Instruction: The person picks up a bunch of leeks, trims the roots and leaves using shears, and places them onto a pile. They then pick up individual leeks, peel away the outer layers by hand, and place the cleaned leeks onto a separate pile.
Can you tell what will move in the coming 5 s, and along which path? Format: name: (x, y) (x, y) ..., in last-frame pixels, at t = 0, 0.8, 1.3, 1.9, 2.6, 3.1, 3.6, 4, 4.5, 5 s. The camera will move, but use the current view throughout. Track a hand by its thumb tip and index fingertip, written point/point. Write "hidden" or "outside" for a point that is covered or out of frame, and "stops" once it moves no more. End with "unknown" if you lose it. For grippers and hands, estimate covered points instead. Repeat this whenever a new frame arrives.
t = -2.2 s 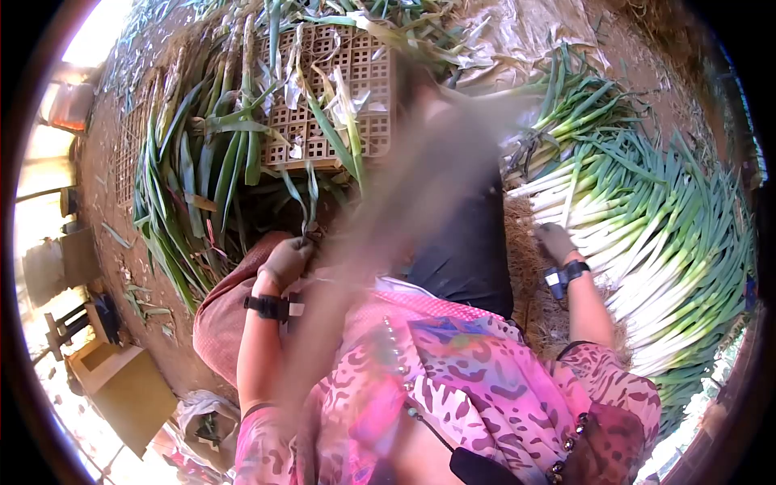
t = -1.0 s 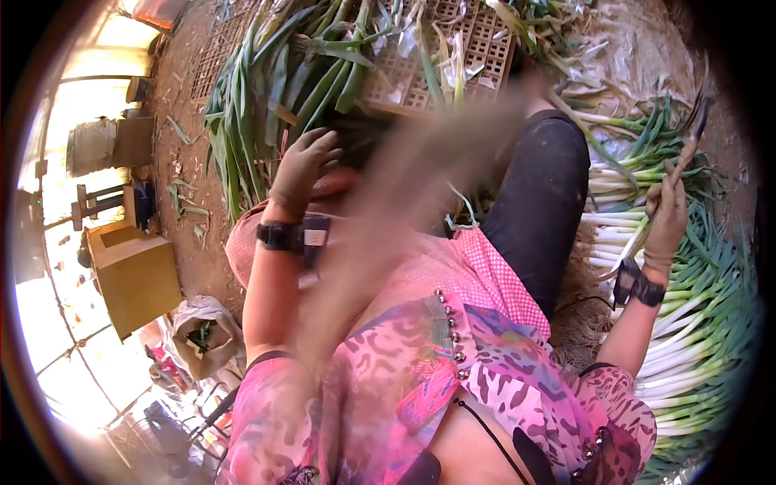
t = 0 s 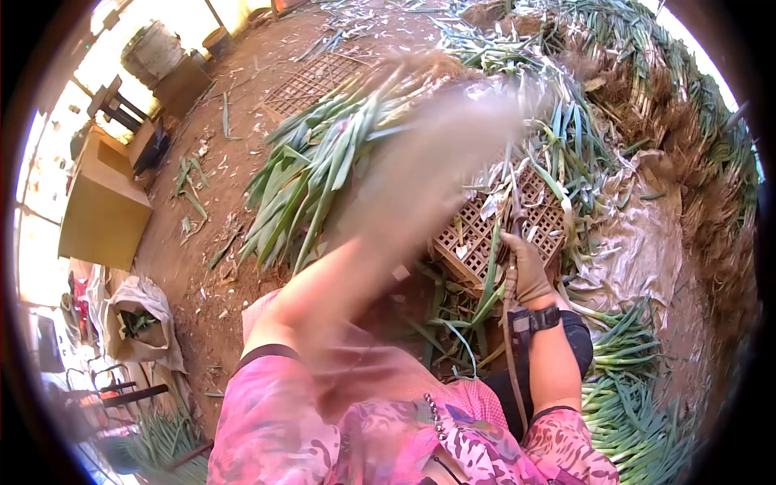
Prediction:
metal air gun with hose: (512, 218) (486, 279) (483, 303) (498, 249) (496, 239) (496, 248) (502, 253) (484, 304) (492, 235) (494, 221)
leek: hidden (473, 254) (471, 266) (470, 258) (474, 265) (487, 264) stops
leek: hidden hidden hidden hidden hidden (420, 169) (473, 248) (472, 263) (469, 254) (470, 254)
left hand: (471, 203)/(465, 191) (459, 288)/(452, 276) (466, 293)/(461, 267) (463, 290)/(459, 265) (460, 300)/(468, 286) (423, 185)/(423, 174) (465, 272)/(458, 262) (460, 275)/(459, 280) (442, 264)/(454, 280) (448, 288)/(454, 299)
right hand: (505, 235)/(499, 241) (476, 305)/(485, 295) (474, 331)/(486, 317) (488, 251)/(502, 251) (487, 246)/(500, 243) (487, 266)/(503, 262) (493, 268)/(503, 262) (473, 325)/(483, 314) (481, 240)/(493, 236) (487, 228)/(500, 226)

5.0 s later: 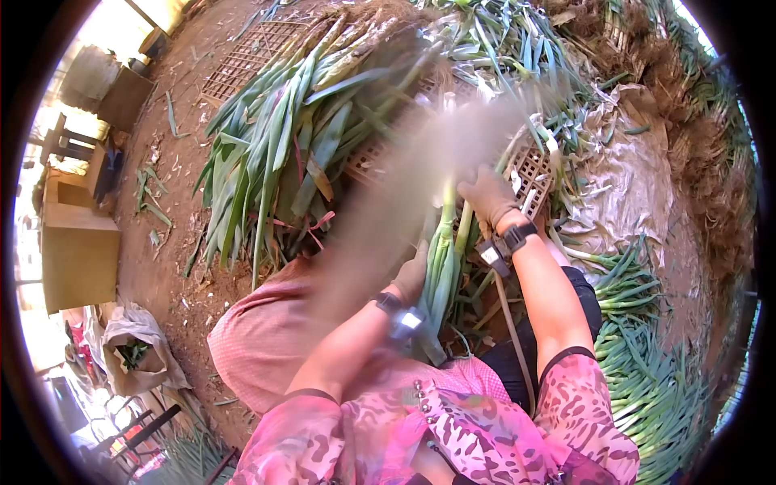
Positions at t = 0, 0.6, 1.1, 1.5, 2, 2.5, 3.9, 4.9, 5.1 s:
metal air gun with hose: (470, 173) (469, 213) (455, 215) (480, 195) (448, 261) (446, 197) (469, 188) (449, 274) (452, 224)
leek: (446, 218) (432, 234) (469, 205) stops
leek: hidden hidden (380, 115) (402, 164) (427, 223) (433, 230) (459, 202) stops
leek: hidden hidden hidden hidden hidden hidden (298, 79) (420, 225) (424, 224)
left hand: (429, 254)/(437, 264) (441, 255)/(457, 261) (404, 145)/(391, 131) (428, 198)/(417, 193) (433, 236)/(425, 226) (438, 252)/(433, 244) (299, 101)/(277, 96) (428, 241)/(418, 235) (430, 249)/(414, 241)
right hand: (463, 184)/(478, 178) (461, 228)/(470, 212) (455, 243)/(471, 229) (470, 216)/(484, 214) (447, 289)/(457, 275) (438, 208)/(453, 202) (463, 212)/(483, 203) (445, 303)/(454, 283) (446, 253)/(462, 243)

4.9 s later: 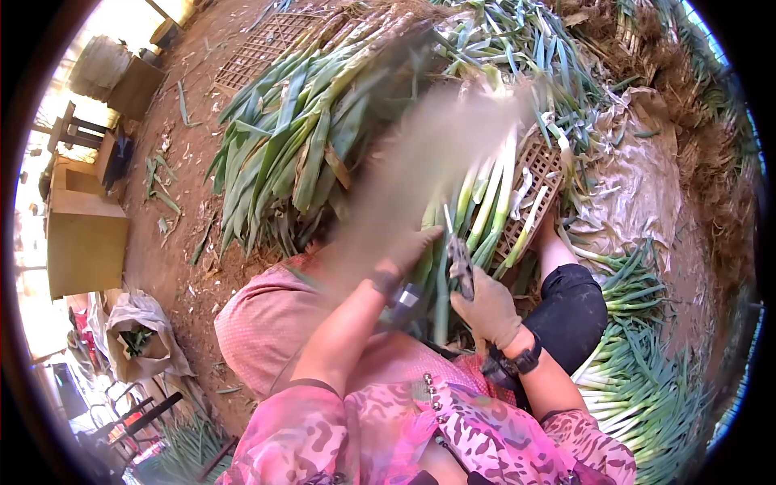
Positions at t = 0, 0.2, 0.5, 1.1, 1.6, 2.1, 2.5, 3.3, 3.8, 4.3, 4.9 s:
metal air gun with hose: (461, 264) (464, 216) (476, 181) (476, 157) (498, 167) (482, 197) (483, 210) (452, 255) (457, 181) (468, 158) (502, 165)
leek: (433, 216) (436, 215) (442, 208) (441, 212) (468, 211) (468, 211) hidden hidden hidden hidden hidden
leek: hidden hidden hidden hidden hidden (354, 101) hidden hidden (430, 231) (447, 210) (465, 192)
left hand: (440, 231)/(430, 226) (442, 240)/(426, 232) (441, 240)/(425, 231) (440, 242)/(429, 231) (410, 149)/(407, 144) (368, 151)/(354, 135) (443, 168)/(425, 162) (418, 184)/(416, 188) (431, 200)/(418, 200) (443, 233)/(448, 238) (466, 235)/(455, 221)
right hand: (455, 293)/(465, 274) (458, 244)/(474, 235) (468, 193)/(481, 191) (466, 167)/(483, 165) (491, 190)/(508, 187) (475, 220)/(493, 216) (474, 227)/(478, 228) (449, 283)/(462, 273) (449, 190)/(466, 187) (461, 171)/(477, 168) (496, 188)/(513, 183)

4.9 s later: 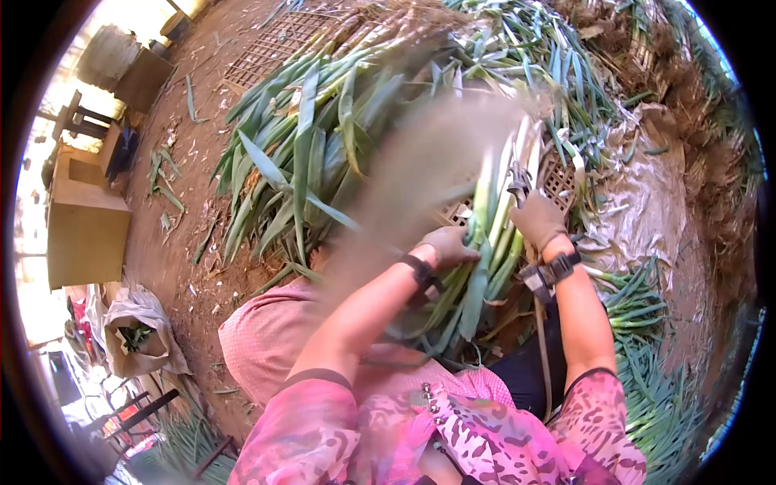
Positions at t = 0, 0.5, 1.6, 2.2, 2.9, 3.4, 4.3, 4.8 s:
metal air gun with hose: (519, 184) (500, 212) (484, 276) (476, 247) (479, 194) (484, 187) (486, 217) (474, 274)
leek: hidden (354, 79) hidden hidden (452, 212) (465, 223) (464, 233) (464, 233)
leek: hidden hidden (399, 141) (399, 141) (399, 141) (399, 141) (421, 163) (448, 210)
left hand: (479, 255)/(468, 238) (380, 100)/(372, 87) (444, 229)/(438, 223) (454, 223)/(441, 204) (456, 235)/(452, 237) (465, 251)/(451, 240) (446, 230)/(433, 226) (447, 225)/(440, 213)
right hand: (512, 209)/(528, 203) (492, 235)/(511, 229) (473, 305)/(481, 292) (467, 272)/(482, 267) (473, 204)/(488, 200) (478, 206)/(497, 202) (476, 238)/(489, 236) (468, 301)/(476, 285)

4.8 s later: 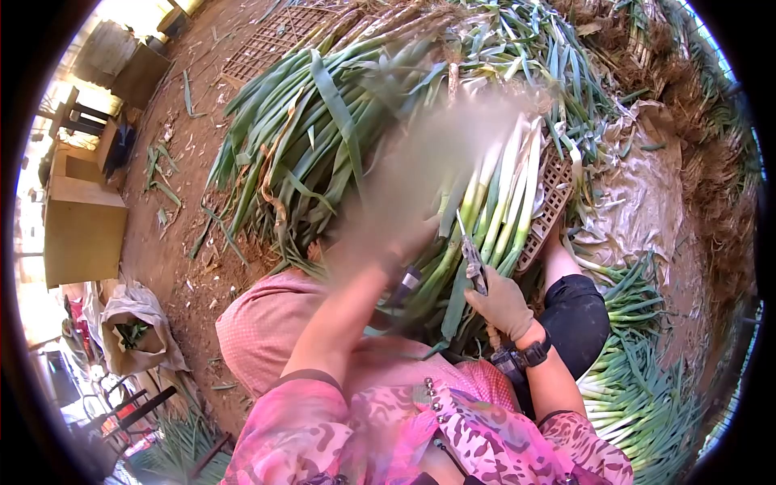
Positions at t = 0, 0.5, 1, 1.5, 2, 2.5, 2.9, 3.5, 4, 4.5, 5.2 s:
metal air gun with hose: (473, 264) (469, 166) (462, 206) (462, 206) (468, 232) (534, 223) stops
leek: (446, 200) (440, 202) (442, 205) (429, 203) (417, 191) (448, 175) hidden hidden hidden hidden hidden
bunch of leeks: hidden hidden hidden hidden hidden (469, 214) (463, 218) (445, 184) (430, 165) (423, 160) (429, 233)
left hand: (446, 215)/(439, 204) (425, 238)/(420, 232) (447, 223)/(428, 217) (412, 208)/(424, 218) (402, 200)/(418, 216) (462, 203)/(442, 192) (463, 225)/(457, 226) (469, 237)/(463, 238) (455, 204)/(450, 210) (450, 230)/(452, 217) (426, 290)/(428, 277)
right hand: (467, 290)/(475, 274) (461, 174)/(475, 177) (453, 217)/(473, 215) (449, 225)/(465, 221) (465, 252)/(477, 242) (493, 213)/(496, 203) (482, 208)/(471, 213) (462, 228)/(460, 204) (479, 206)/(488, 202) (454, 247)/(470, 211) (693, 96)/(687, 103)

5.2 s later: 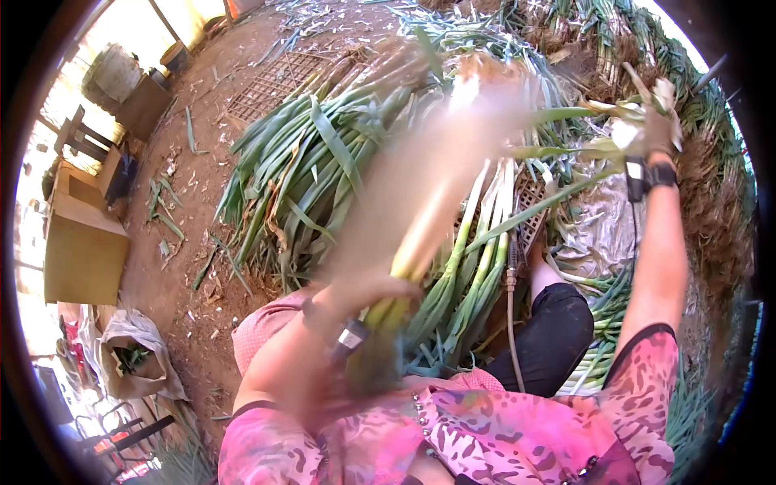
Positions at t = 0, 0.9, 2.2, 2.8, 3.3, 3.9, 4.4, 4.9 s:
bunch of leeks: (418, 242) (448, 231) (434, 236) (392, 214) (257, 172) (547, 275) (655, 326) outside
handful of leek peels: (618, 131) (530, 168) (529, 159) (544, 136) (546, 73) hidden hidden hidden
left hand: (418, 287)/(420, 280) (430, 276)/(410, 259) (423, 269)/(403, 251) (412, 248)/(393, 230) (254, 163)/(267, 148) (534, 357)/(548, 325) (687, 405)/(704, 415) (492, 261)/(488, 239)
right hand: (640, 98)/(636, 107) (502, 118)/(513, 113) (530, 130)/(530, 128) (550, 137)/(546, 138) (562, 107)/(586, 80) (610, 379)/(628, 348) (655, 424)/(672, 419) outside

